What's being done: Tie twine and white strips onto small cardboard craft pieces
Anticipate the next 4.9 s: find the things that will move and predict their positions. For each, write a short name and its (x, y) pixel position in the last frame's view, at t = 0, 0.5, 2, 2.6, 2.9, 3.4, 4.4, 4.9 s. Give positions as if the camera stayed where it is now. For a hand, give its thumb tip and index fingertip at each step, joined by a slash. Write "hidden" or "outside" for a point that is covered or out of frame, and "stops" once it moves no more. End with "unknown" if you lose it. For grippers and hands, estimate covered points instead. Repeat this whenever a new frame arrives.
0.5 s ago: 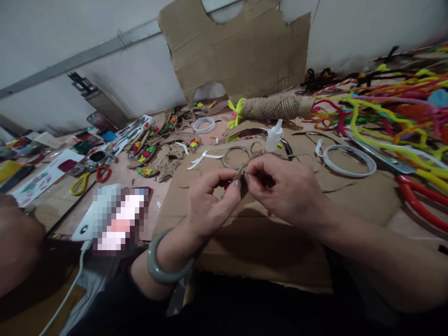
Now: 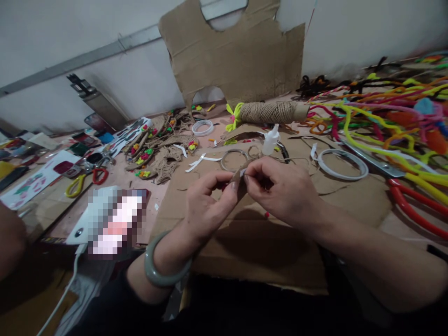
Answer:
cardboard craft piece with twine and colorful flowers: (241, 184) (239, 186) (239, 186) (244, 168) (247, 164) (254, 158) (246, 189) (241, 184)
short white strip: (242, 173) (239, 174) (240, 174) (239, 160) (239, 153) (253, 129) (255, 173) (262, 181)
left hand: (237, 183)/(241, 182) (235, 178)/(235, 183) (233, 179)/(234, 183) (222, 169)/(221, 173) (217, 156)/(215, 160) (223, 137)/(227, 145) (248, 167)/(251, 172) (252, 172)/(256, 168)
right hand: (249, 175)/(246, 181) (245, 176)/(243, 182) (243, 180)/(242, 182) (261, 156)/(259, 154) (261, 157)/(257, 157) (263, 148)/(268, 150) (261, 160)/(254, 161) (260, 165)/(252, 168)

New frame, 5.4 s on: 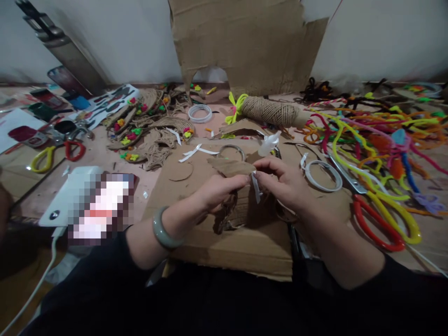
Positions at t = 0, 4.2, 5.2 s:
short white strip: (255, 187) (246, 171) (250, 179)
left hand: (250, 177)/(251, 176) (243, 166)/(243, 166) (246, 171)/(246, 167)
right hand: (254, 173)/(251, 171) (245, 158)/(241, 161) (247, 164)/(247, 170)

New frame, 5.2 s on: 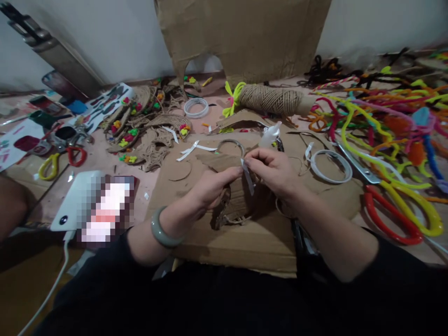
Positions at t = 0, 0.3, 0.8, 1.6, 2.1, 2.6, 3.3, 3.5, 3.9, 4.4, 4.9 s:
cardboard craft piece with twine and colorful flowers: (235, 190) (233, 178) (238, 174) (228, 171) (227, 183) (224, 182) (224, 169) stops
short white strip: (248, 177) (236, 158) (242, 156) (240, 160) hidden hidden hidden hidden hidden hidden hidden
left hand: (244, 169)/(243, 164) (235, 156)/(233, 155) (223, 149)/(220, 142) (236, 167)/(234, 165) (251, 174)/(249, 172) (242, 171)/(246, 166) (240, 167)/(239, 166) (240, 168)/(240, 167) (239, 169)/(237, 169) (239, 171)/(236, 175) (238, 170)/(237, 171)
right hand: (244, 161)/(245, 168) (253, 153)/(249, 154) (247, 160)/(248, 156) (245, 164)/(243, 166) (248, 168)/(249, 173) (250, 164)/(247, 169) (246, 163)/(243, 166) stops

